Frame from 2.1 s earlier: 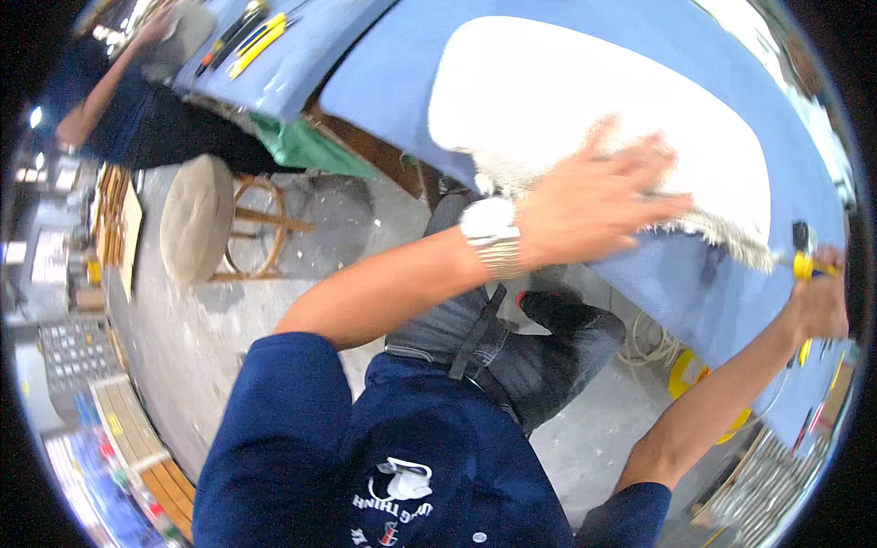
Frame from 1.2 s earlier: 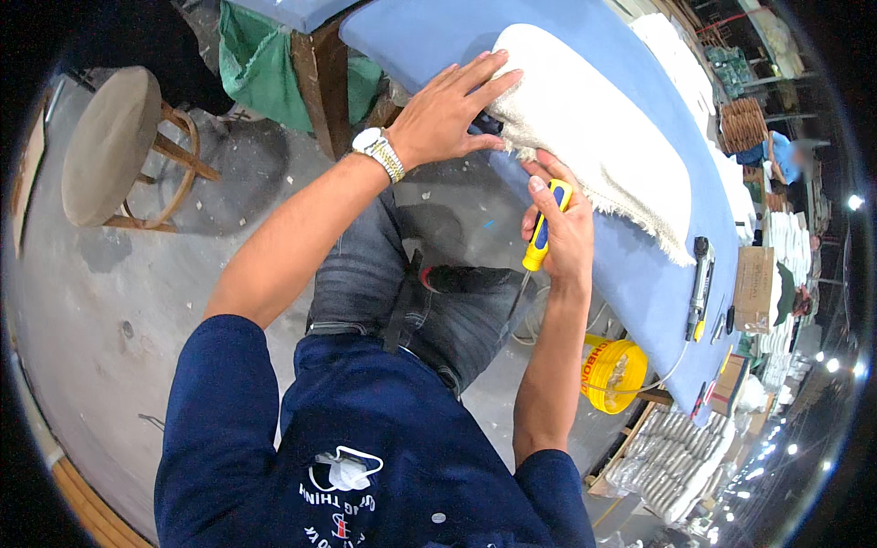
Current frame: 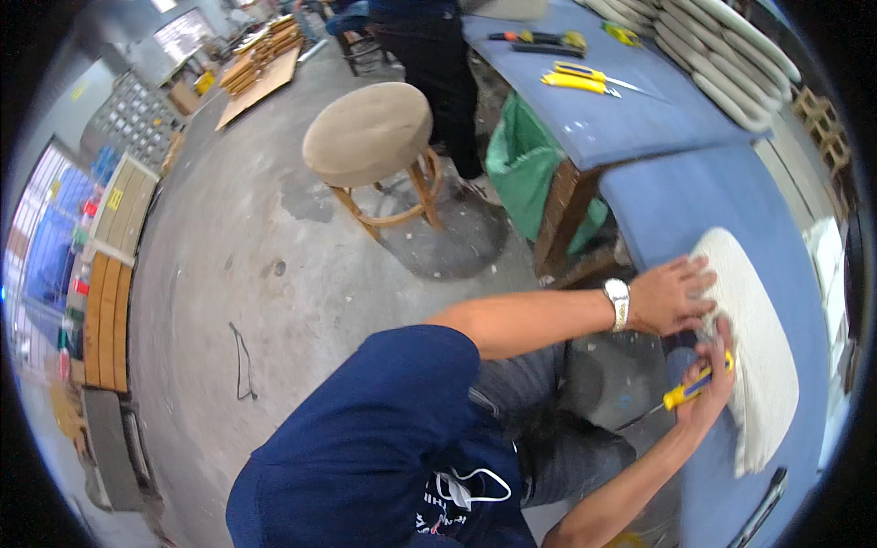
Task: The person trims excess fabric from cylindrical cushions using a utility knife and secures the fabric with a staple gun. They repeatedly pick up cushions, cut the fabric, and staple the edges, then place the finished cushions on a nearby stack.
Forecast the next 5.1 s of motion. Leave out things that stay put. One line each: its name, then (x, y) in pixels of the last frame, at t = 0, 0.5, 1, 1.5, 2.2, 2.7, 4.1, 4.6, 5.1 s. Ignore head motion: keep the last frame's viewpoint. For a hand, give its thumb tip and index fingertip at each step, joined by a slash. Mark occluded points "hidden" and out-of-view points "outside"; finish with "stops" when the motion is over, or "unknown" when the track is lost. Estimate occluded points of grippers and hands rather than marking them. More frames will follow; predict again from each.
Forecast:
cream cushion with frayed fabric edge: (751, 349) (739, 345) (739, 356) (740, 353) (742, 358) (739, 358) (790, 329) (760, 301) (789, 319)
yellow and blue screwdriver: (689, 389) (775, 367) (774, 339) (805, 349) (801, 341) (777, 246) (764, 470) (776, 448) (776, 448)
left hand: (689, 330)/(711, 306) (683, 287)/(695, 272) (674, 282)/(698, 265) (668, 291)/(689, 271) (681, 254)/(695, 242) (682, 237)/(687, 230) (762, 291)/(763, 263) (713, 243)/(716, 214) (778, 303)/(774, 286)
right hand: (715, 342)/(717, 323) (782, 304)/(777, 295) (799, 292)/(784, 294) (807, 314)/(793, 312) (804, 292)/(792, 294) (794, 192)/(783, 204) (753, 449)/(768, 442) (741, 546)/(746, 547) unknown

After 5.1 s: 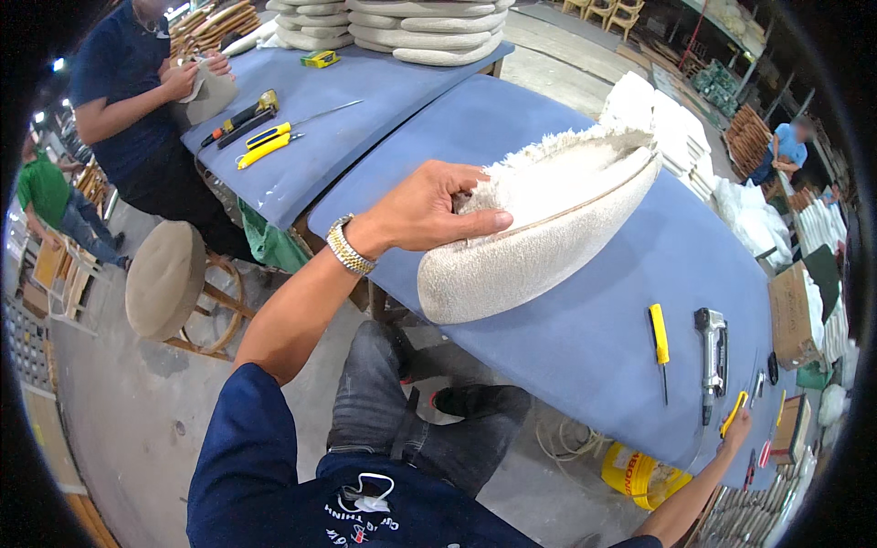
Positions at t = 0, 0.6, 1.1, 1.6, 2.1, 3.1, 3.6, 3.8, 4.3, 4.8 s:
cream cushion with frayed fabric edge: (541, 226) (580, 277) (579, 274) (582, 275) (585, 280) (578, 298) (581, 275) (578, 265) (603, 242) (602, 263)
yellow utility knife: (733, 414) (592, 401) (548, 363) (552, 356) (544, 358) (556, 354) (572, 331) (585, 325) (514, 289) (484, 246)
left hand: (505, 226)/(503, 208) (553, 282)/(534, 285) (551, 282)/(524, 285) (547, 292)/(532, 294) (539, 299)/(519, 300) (539, 288)/(507, 293) (512, 277)/(515, 251) (491, 339)/(480, 268) (476, 322)/(488, 271) (464, 297)/(463, 251)
right hand: (745, 406)/(741, 410) (628, 396)/(630, 352) (579, 372)/(579, 343) (579, 363)/(568, 337) (565, 364)/(564, 342) (579, 345)/(573, 328) (581, 333)/(583, 311) (593, 334)/(589, 306) (532, 289)/(506, 267) (503, 253)/(497, 236)

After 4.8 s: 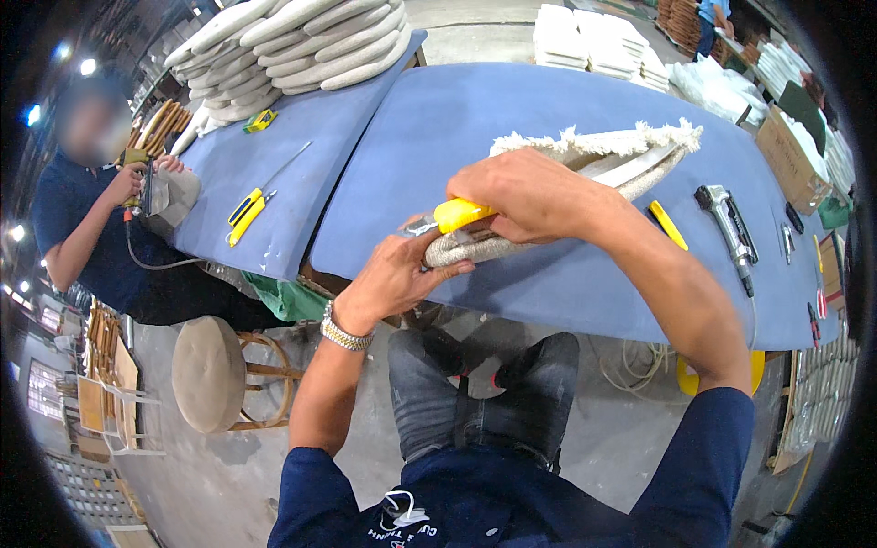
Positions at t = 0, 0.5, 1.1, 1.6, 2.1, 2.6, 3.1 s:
cream cushion with frayed fabric edge: (575, 185) (533, 171) (546, 172) (552, 181) (556, 186) (558, 196) (544, 170)
yellow utility knife: (462, 215) (522, 184) (512, 208) (500, 220) (492, 203) (758, 211) (754, 280)
left hand: (468, 269)/(450, 231) (450, 226)/(430, 196) (456, 234)/(435, 201) (458, 247)/(438, 211) (462, 239)/(438, 219) (432, 197)/(424, 183) (416, 180)/(399, 173)
right hand: (482, 215)/(470, 202) (515, 207)/(521, 167) (511, 226)/(534, 195) (497, 233)/(522, 204) (479, 207)/(511, 205) (754, 202)/(748, 215) (665, 229)/(675, 206)

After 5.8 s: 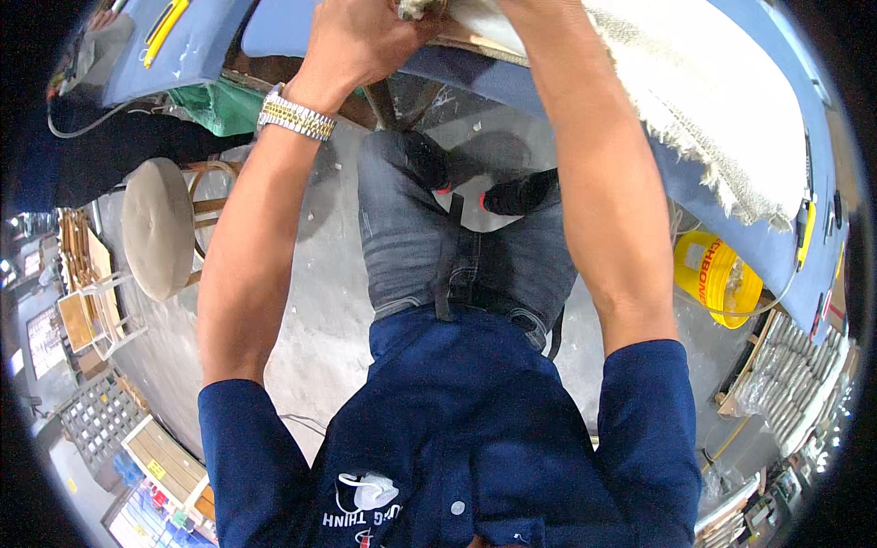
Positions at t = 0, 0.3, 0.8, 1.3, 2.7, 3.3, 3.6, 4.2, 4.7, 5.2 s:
cream cushion with frayed fabric edge: (665, 82) (661, 80) (618, 49) (640, 49) (699, 8) (703, 83) (686, 125) outside (624, 26) (587, 14)
yellow and blue screwdriver: hidden outside (827, 228) (819, 153) (816, 181) stops
left hand: (438, 15)/outside (434, 16)/outside (382, 78)/(382, 43) outside outside (661, 54)/outside (661, 158)/(719, 86) unknown

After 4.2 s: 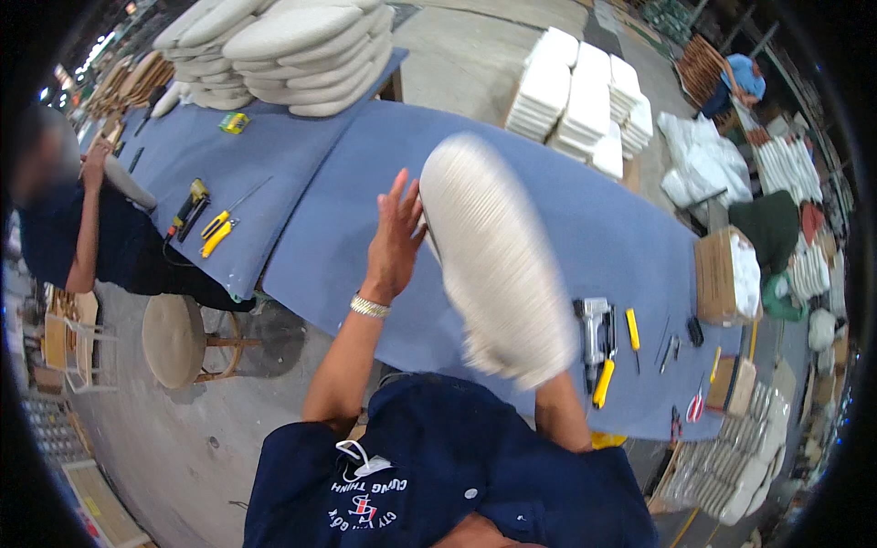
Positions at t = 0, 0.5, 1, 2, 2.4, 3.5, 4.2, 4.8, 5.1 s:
cream cushion with frayed fabric edge: (496, 260) (436, 297) (419, 291) (437, 306) (429, 340) (506, 509) outside outside outside
left hand: (384, 207)/(402, 189) (438, 253)/(448, 245) (424, 248)/(427, 245) (360, 331)/(345, 306) (336, 261)/(357, 267) (585, 533)/(581, 522) outside (521, 539)/(523, 537) outside
right hand: (493, 307)/(509, 259) (447, 311)/(470, 278) (449, 182)/(445, 178) (515, 290)/(521, 299) (475, 421)/(492, 405) outside outside outside outside

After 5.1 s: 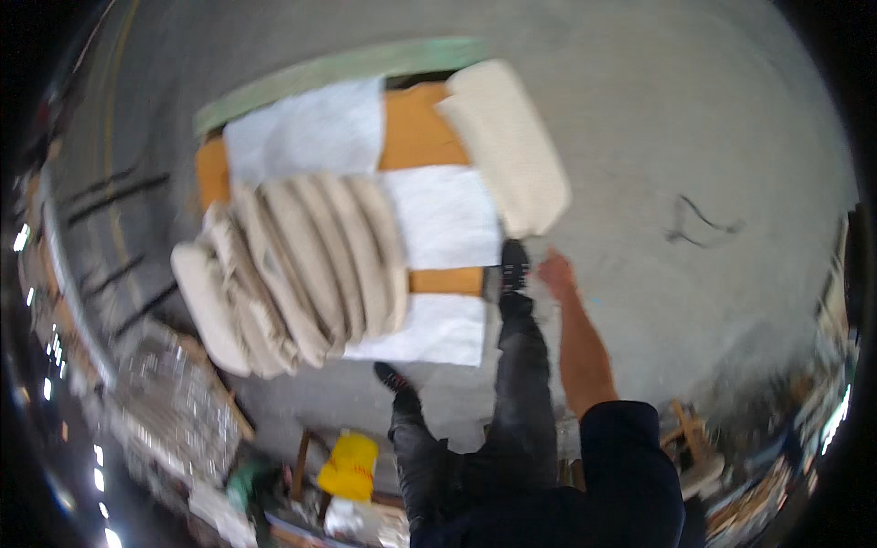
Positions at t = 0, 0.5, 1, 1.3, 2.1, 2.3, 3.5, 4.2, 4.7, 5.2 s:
cream cushion with loose fabric edge: (510, 145) (519, 158) (212, 311) (219, 318) (245, 366) hidden hidden hidden hidden hidden
left hand: (376, 486)/(378, 481) (424, 521)/(425, 513) (402, 478)/(402, 467) (347, 476)/(354, 468) (286, 391)/(289, 381) (425, 477)/(435, 462) (503, 545)/(507, 538) outside outside outside
right hand: (550, 251)/(546, 254) (571, 224)/(561, 218) (319, 383)/(339, 346) (275, 348)/(293, 332) (431, 509)/(431, 504) (389, 495)/(390, 491) (387, 546)/outside outside outside outside

